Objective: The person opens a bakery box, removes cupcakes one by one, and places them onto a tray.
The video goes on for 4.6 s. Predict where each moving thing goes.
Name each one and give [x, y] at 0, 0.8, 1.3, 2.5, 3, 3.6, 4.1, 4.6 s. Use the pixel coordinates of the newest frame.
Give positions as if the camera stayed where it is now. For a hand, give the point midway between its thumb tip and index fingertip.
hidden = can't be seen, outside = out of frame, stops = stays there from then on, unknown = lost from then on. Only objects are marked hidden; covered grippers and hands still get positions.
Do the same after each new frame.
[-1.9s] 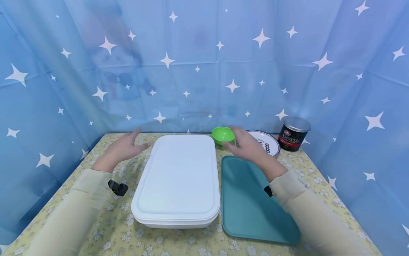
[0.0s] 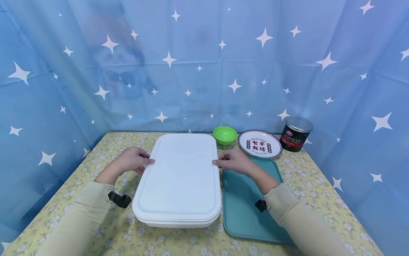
white box lid: [181, 174] [173, 167] [158, 160] [114, 161] [103, 162] [109, 168] [109, 177] [107, 178]
left hand: [158, 161] [149, 152] [134, 148] [90, 148] [79, 150] [87, 160] [91, 166] [105, 150]
right hand: [221, 164] [215, 158] [201, 151] [159, 152] [148, 153] [149, 152] [147, 144] [156, 138]

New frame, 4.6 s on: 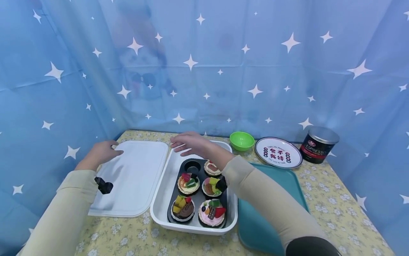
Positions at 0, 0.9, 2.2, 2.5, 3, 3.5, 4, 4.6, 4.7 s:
small cream cupcake with strawberry and chocolate: [213, 168] [213, 168] [215, 168] [215, 168] [215, 166] [215, 163] [224, 158] [233, 155] [234, 154]
left hand: [125, 149] [173, 147] [178, 153] stops
right hand: [176, 141] [215, 155] [216, 168] [216, 168] [217, 166] [217, 162] [225, 157] [235, 155] [237, 154]

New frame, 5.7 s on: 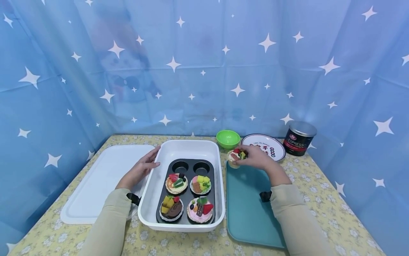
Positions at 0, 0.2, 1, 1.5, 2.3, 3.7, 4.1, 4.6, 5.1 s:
right hand: [239, 157] [238, 159] [239, 159] [238, 158] [236, 153] [203, 185] stops

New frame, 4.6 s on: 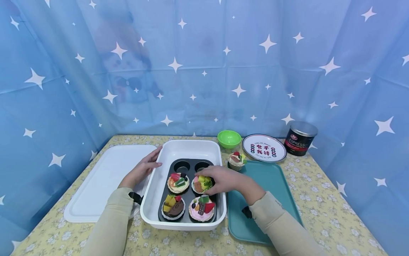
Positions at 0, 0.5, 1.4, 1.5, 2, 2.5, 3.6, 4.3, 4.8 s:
cupcake with yellow and green fruit: [203, 184] [203, 184] [209, 170] [216, 164] [249, 151] [258, 156] [256, 161] stops
right hand: [205, 184] [204, 186] [212, 171] [218, 167] [249, 153] [260, 157] [259, 161] [260, 157] [252, 153]

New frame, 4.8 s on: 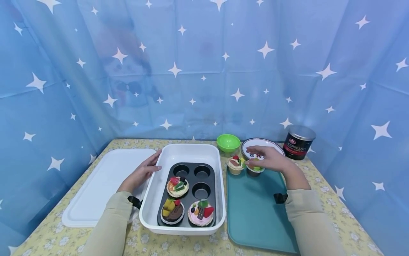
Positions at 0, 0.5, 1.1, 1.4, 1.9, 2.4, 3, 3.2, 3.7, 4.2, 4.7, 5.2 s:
cream cupcake with red fruit and green leaves: [178, 186] [178, 186] [178, 186] [178, 187] [177, 187] [177, 187] [177, 186] [177, 184] [177, 183] [180, 177] [198, 168] [220, 165]
right hand: [251, 157] [231, 159] [188, 180] [182, 186] [181, 188] [181, 188] [181, 186] [181, 185] [181, 183] [184, 178] [203, 169] [224, 166]

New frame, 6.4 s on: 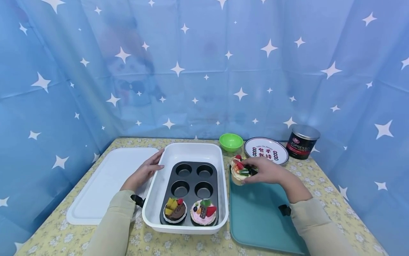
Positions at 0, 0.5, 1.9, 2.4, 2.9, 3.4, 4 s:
right hand: [246, 174] [244, 177] [245, 180] [245, 178] [243, 174] [240, 175] [218, 197]

